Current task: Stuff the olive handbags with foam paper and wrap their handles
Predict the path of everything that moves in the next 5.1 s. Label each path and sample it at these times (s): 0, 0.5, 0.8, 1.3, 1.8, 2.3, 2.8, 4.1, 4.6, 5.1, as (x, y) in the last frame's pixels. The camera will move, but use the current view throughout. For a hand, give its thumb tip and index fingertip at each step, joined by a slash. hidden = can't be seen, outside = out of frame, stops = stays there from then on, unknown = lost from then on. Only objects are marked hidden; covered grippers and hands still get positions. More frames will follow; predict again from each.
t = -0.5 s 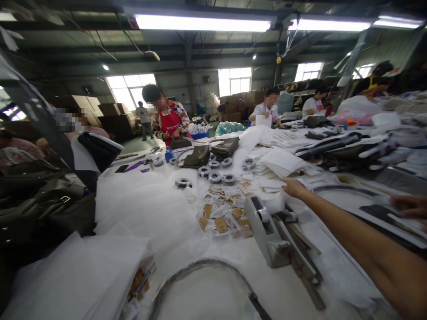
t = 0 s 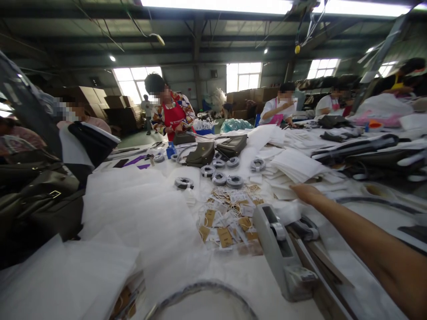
folded white foam pad: (287, 191) (253, 284) outside outside outside outside outside outside outside outside
right hand: (288, 191)/(290, 188) (268, 266)/(248, 243) outside unknown

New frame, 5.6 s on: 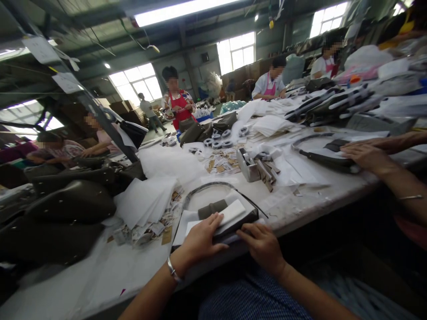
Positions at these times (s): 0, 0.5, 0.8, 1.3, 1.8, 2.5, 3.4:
folded white foam pad: (216, 221) (217, 223) (215, 226) (215, 226) (215, 226) (212, 223) (204, 219)
long white foam roll: (229, 239) (218, 239) (220, 237) (224, 235) (224, 233) (224, 230) (220, 226)
left hand: (224, 246)/(224, 216) (216, 238)/(224, 218) (216, 237)/(227, 219) (216, 235)/(225, 218) (216, 235)/(227, 218) (211, 236)/(222, 219) (209, 231)/(208, 214)
right hand: (245, 235)/(236, 231) (244, 229)/(231, 220) (245, 225)/(232, 219) (266, 227)/(263, 217) (264, 223)/(256, 214) (250, 227)/(246, 213) (255, 216)/(250, 208)

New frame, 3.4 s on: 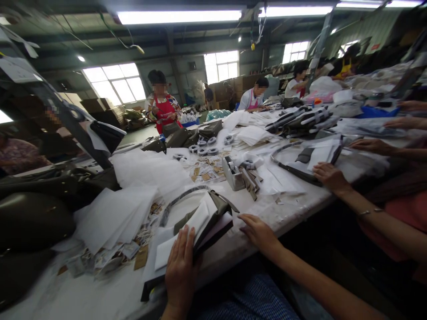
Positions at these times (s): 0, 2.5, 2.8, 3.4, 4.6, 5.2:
folded white foam pad: (187, 235) (192, 242) (192, 242) (191, 239) (190, 232) (190, 232)
long white foam roll: (205, 244) (205, 259) (206, 258) (208, 252) hidden hidden
thin translucent wrapping strip: (237, 222) (209, 202) (211, 203) (208, 205) (221, 239) (223, 237)
left hand: (193, 249)/(192, 230) (197, 256)/(205, 238) (199, 253)/(206, 237) (193, 251)/(204, 234) (215, 246)/(215, 224) (213, 243)/(216, 225)
right hand: (242, 228)/(236, 220) (200, 200)/(203, 195) (201, 200)/(204, 199) (206, 211)/(206, 211) (226, 239)/(216, 237) (234, 202)/(224, 192)

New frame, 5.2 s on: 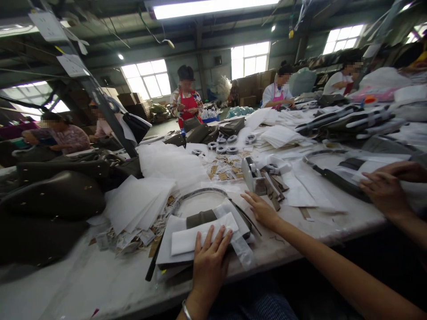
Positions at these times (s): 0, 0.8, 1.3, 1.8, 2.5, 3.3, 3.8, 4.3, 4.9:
olive handbag with foam-lined flap: (203, 235) (203, 235) (203, 235) (203, 235) (203, 233) (193, 219) (188, 214) (194, 220) (200, 228)
folded white foam pad: (204, 235) (204, 235) (204, 235) (204, 235) (205, 233) hidden hidden (171, 223) (201, 227)
thin translucent wrapping strip: (240, 248) (240, 248) (240, 248) (249, 267) (242, 247) (232, 229) (221, 222) (226, 228) (233, 236)
left hand: (226, 249)/(232, 231) (223, 247)/(231, 231) (223, 249)/(228, 230) (223, 247)/(226, 226) (221, 248)/(224, 226) (210, 220)/(204, 203) (207, 215)/(199, 200) (210, 227)/(206, 207) (218, 242)/(224, 224)
right hand: (253, 208)/(242, 196) (240, 202)/(240, 200) (271, 258)/(262, 260) (254, 284)/(247, 280) (244, 252)/(240, 249) (239, 247)/(234, 236) (220, 224)/(221, 215) (218, 226)/(214, 222) (252, 269)/(241, 259)

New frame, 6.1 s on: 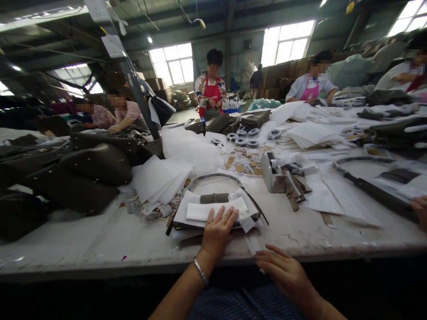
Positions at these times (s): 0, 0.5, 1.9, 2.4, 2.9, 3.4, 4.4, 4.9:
thin translucent wrapping strip: (252, 238) (252, 245) (255, 252) (250, 250) (250, 258) (242, 216) stops
left hand: (230, 228)/(237, 211) (233, 227)/(239, 212) (238, 226)/(240, 212) (236, 225)/(240, 212) (236, 224)/(241, 213) (236, 227)/(239, 220) (231, 223)/(239, 210) (229, 225)/(239, 211)
right hand: (268, 266)/(256, 264) (264, 241)/(254, 231) (266, 247)/(254, 238) (259, 255)/(246, 252) (262, 269)/(247, 267) (248, 214)/(237, 212) (233, 199)/(233, 195) (283, 158)/(281, 162)

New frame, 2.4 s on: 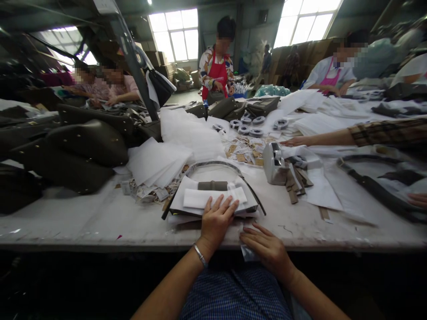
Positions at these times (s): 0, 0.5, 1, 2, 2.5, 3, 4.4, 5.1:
thin translucent wrapping strip: (245, 238) (244, 247) (240, 206) (240, 205) (239, 203) (238, 202) (241, 202) (242, 205)
piece of clear tape: hidden hidden hidden hidden hidden (275, 150) (290, 175) (235, 197)
left hand: (233, 214)/(238, 202) (233, 213)/(239, 202) (233, 215)/(237, 209) (228, 211)/(238, 199) (226, 213)/(237, 200) (225, 212)/(237, 201) (228, 213)/(237, 200) (231, 212)/(234, 201)
right hand: (254, 244)/(241, 240) (256, 257)/(242, 255) (247, 205)/(236, 201) (232, 188)/(232, 184) (289, 149)/(286, 153) (281, 143)/(279, 146) (300, 191)/(292, 193) (237, 197)/(239, 193)

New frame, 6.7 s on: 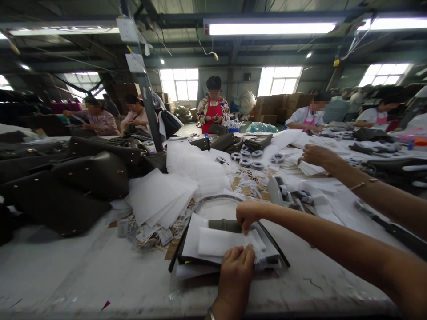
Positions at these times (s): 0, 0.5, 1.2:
right hand: (246, 236)/(244, 229) (244, 230)/(242, 225) (238, 222)/(240, 220)

